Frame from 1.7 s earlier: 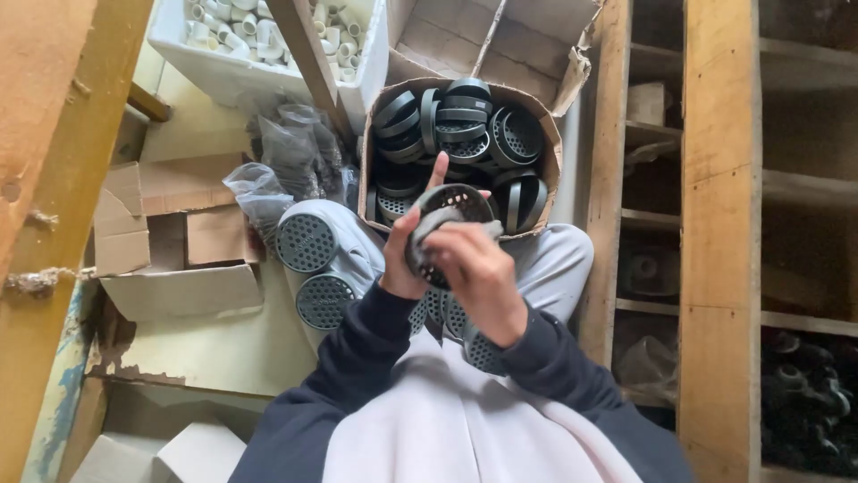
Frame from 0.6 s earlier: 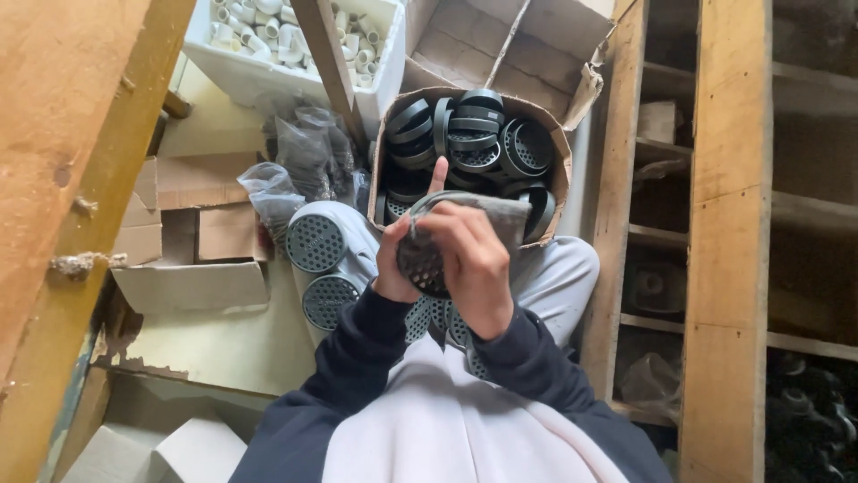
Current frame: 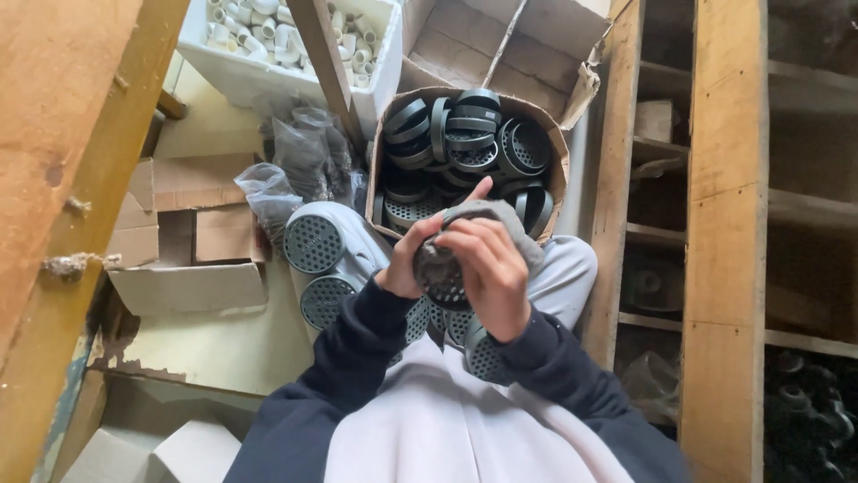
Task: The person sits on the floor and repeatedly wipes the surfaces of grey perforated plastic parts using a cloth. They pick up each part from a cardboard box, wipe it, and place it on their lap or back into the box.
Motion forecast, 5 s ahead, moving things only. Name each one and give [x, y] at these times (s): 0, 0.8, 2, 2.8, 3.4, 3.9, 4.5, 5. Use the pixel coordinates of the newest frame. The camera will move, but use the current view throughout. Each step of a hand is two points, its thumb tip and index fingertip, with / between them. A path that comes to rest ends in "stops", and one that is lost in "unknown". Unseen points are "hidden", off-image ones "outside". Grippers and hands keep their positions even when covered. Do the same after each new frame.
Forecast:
grey cloth: [489, 225] [538, 210] [452, 175] [543, 225] [572, 333] [593, 296] [514, 239] [514, 231]
round grey perforated plastic part: [449, 262] [461, 227] [443, 230] [505, 268] [562, 286] [555, 285] stops
round grey perforated plastic part: [523, 211] [523, 211] [523, 211] [523, 211] [523, 211] [523, 211] [526, 199] [503, 199]
left hand: [431, 213]/[472, 171] [458, 244]/[448, 227] [403, 226]/[437, 204] [457, 234]/[480, 227] [541, 267]/[544, 247] [509, 209]/[521, 199] [500, 179]/[508, 201] [473, 184]/[454, 184]
right hand: [459, 236]/[437, 231] [519, 219]/[525, 200] [479, 206]/[470, 178] [585, 224]/[560, 214] [588, 296]/[597, 287] [616, 247]/[610, 236] [515, 204]/[528, 203] [538, 192]/[530, 184]

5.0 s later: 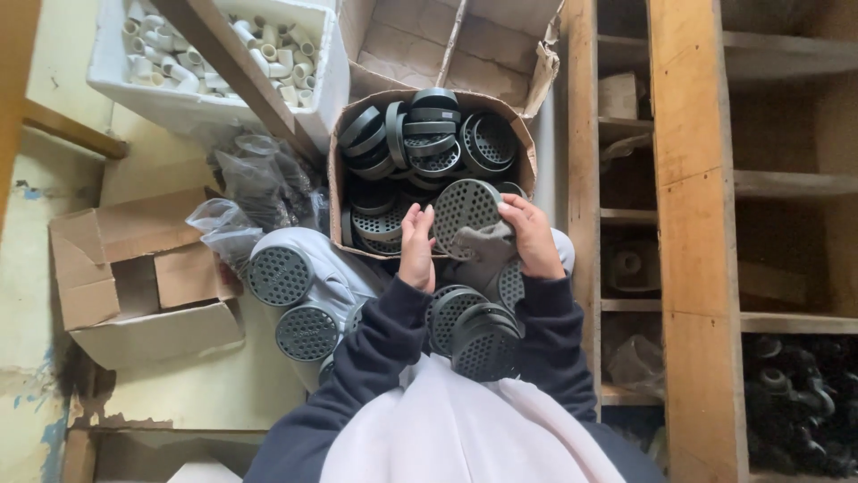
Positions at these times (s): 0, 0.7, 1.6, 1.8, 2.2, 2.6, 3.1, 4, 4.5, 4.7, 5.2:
grey cloth: [483, 247] [422, 269] [427, 254] [429, 270] [435, 263] [435, 272] [463, 306] [432, 290] [467, 225] [439, 249] [404, 258]
round grey perforated plastic part: [468, 215] [406, 301] [404, 305] [407, 305] [396, 280] [395, 301] [398, 267] [378, 243] [412, 281] [393, 266] [369, 236]
left hand: [433, 207]/[416, 203] [426, 298]/[430, 295] [414, 307]/[412, 309] [422, 308]/[420, 311] [394, 305]/[383, 305] [417, 322]/[410, 260] [342, 275]/[322, 254] [321, 243]/[303, 209] [390, 284]/[375, 221] [365, 279]/[350, 205] [370, 284]/[336, 274]
right hand: [502, 205]/[493, 196] [421, 324]/[403, 278] [393, 333]/[369, 305] [453, 296]/[426, 260] [434, 274]/[440, 235] [433, 287]/[429, 260] [449, 312]/[491, 281] [451, 288]/[459, 271] [476, 251]/[471, 217] [423, 286]/[407, 251] [413, 280]/[388, 246]

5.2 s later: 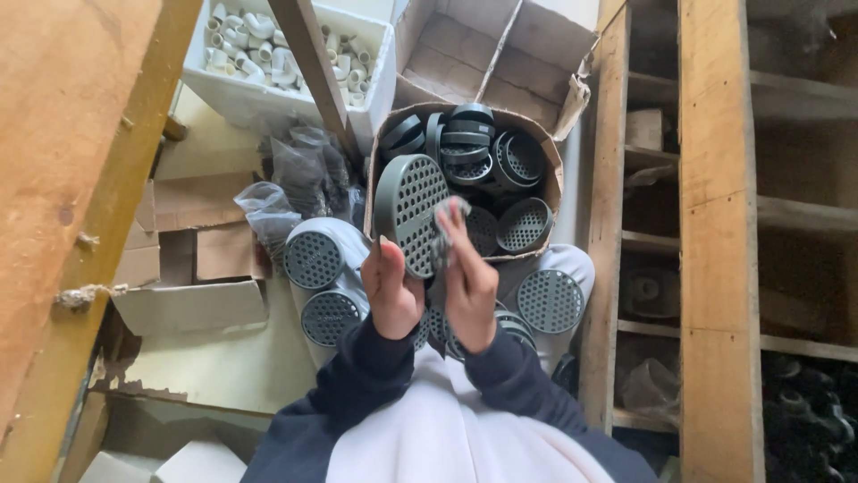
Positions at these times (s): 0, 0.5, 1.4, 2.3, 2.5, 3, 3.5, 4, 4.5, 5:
grey cloth: [449, 228] [476, 191] [474, 254] [518, 230] [511, 223] [435, 239] [460, 229] [481, 219] [474, 217] [478, 256]
round grey perforated plastic part: [413, 215] [438, 254] [441, 226] [472, 241] [460, 246] [418, 228] [448, 244] [449, 242] [428, 242] [437, 245]
left hand: [407, 262]/[381, 244] [412, 283]/[440, 281] [394, 219]/[427, 205] [400, 272]/[372, 251] [399, 276]/[421, 213] [380, 239]/[390, 178] [406, 242]/[420, 186] [407, 235]/[428, 178] [381, 236]/[395, 185] [397, 236]/[419, 183]
right hand: [454, 250]/[437, 214] [477, 234]/[466, 191] [442, 291]/[435, 257] [531, 211]/[519, 226] [497, 212]/[504, 217] [426, 273]/[409, 256] [445, 235]/[437, 226] [483, 224]/[484, 222] [469, 243]/[470, 237] [466, 279]/[464, 266]

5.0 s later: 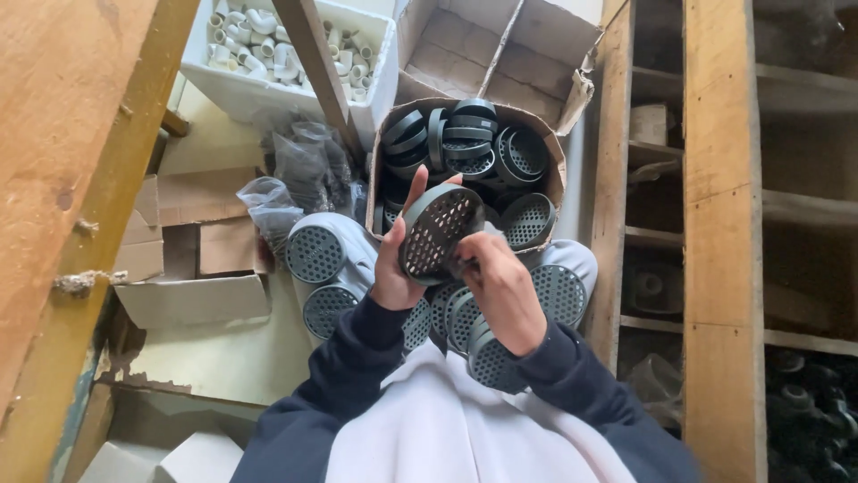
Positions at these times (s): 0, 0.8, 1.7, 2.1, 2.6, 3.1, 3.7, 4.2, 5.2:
grey cloth: [480, 244] [511, 272] [571, 368] [572, 341] [572, 292] [572, 209] [492, 228] [488, 247] [496, 236]
round grey perforated plastic part: [440, 233] [481, 255] [569, 296] [561, 299] stops
round grey perforated plastic part: [528, 220] [528, 220] [528, 220] [528, 220] [538, 206] [498, 228] [463, 272] [435, 291] [445, 279]
left hand: [399, 223]/[421, 169] [453, 227]/[482, 199] [583, 281]/[559, 258] [524, 213]/[512, 207] [504, 213]/[520, 214] [497, 244]/[500, 231] [471, 290]/[475, 278] [442, 288]/[450, 286] [455, 277]/[457, 269]
right hand: [468, 267]/[466, 254] [519, 285]/[501, 265] [593, 327]/[604, 330] [577, 240]/[573, 231] [551, 204]/[555, 205] [627, 173]/[596, 165] [525, 236]/[492, 211] [439, 302]/[412, 284] [460, 275]/[426, 258]

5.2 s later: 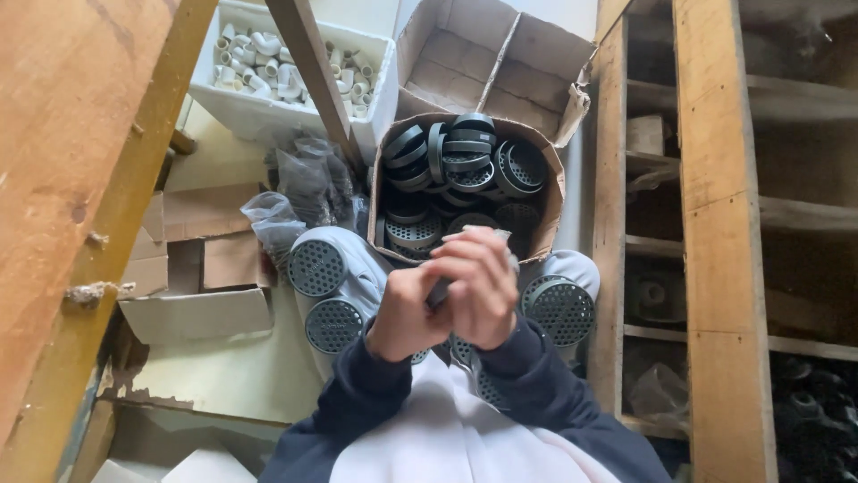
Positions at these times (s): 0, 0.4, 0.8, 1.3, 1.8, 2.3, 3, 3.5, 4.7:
grey cloth: [493, 241] [489, 273] [514, 205] [519, 243] [516, 235] [498, 292] [479, 252] hidden [523, 211]
round grey perforated plastic part: [442, 286] [487, 253] [486, 252] [485, 279] [480, 279] [501, 260] [466, 275] [491, 255] [492, 245]
left hand: [453, 285]/[455, 276] [458, 294]/[464, 253] [476, 277]/[480, 272] [475, 301]/[494, 273] [482, 292]/[485, 286] [489, 308]/[491, 266] [478, 287]/[477, 269] [479, 283]/[478, 271] [477, 273]/[476, 267]
right hand: [458, 280]/[424, 264] [558, 195]/[526, 222] [543, 213]/[517, 189] [553, 271]/[525, 231] [556, 232]/[510, 226] [555, 203]/[531, 230] [505, 258]/[467, 235] [538, 205]/[506, 214] [562, 196]/[521, 197]

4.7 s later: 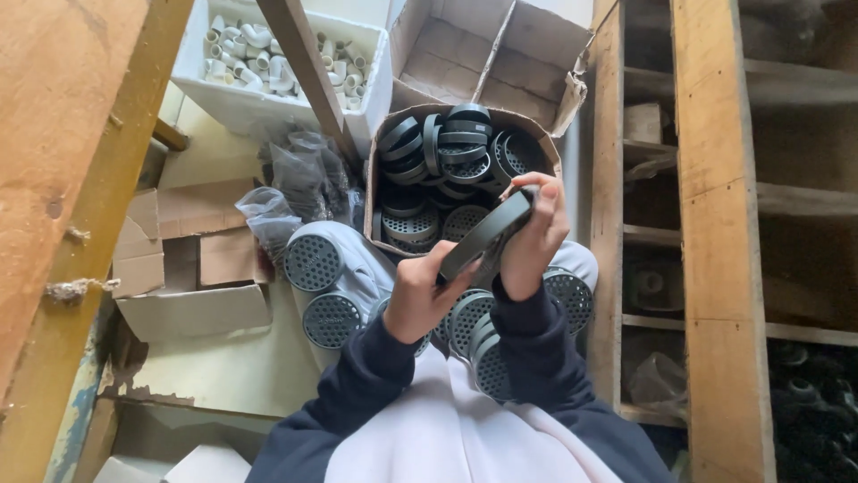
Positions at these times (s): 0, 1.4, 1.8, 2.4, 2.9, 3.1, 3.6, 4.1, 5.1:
grey cloth: [516, 201] [448, 265] [431, 247] [439, 255] [422, 272] [455, 229] [448, 247] [449, 280] [438, 238]
round grey perforated plastic part: [485, 236] [406, 238] [421, 243] [414, 248] [415, 244] [427, 258] [419, 249] [430, 255] [456, 210]
left hand: [472, 265]/[470, 259] [344, 232]/[386, 167] [374, 239]/[412, 181] [360, 252]/[400, 183] [359, 238]/[407, 176] [378, 250]/[426, 187] [371, 246]/[409, 186] [381, 240]/[439, 188] [435, 261]/[430, 224]
right hand: [555, 184]/[513, 187] [455, 231]/[441, 237] [437, 230]/[428, 211] [452, 267]/[440, 258] [422, 294]/[417, 279] [457, 230]/[459, 230] [451, 262]/[447, 248] [419, 303]/[410, 297] [438, 272]/[416, 242]

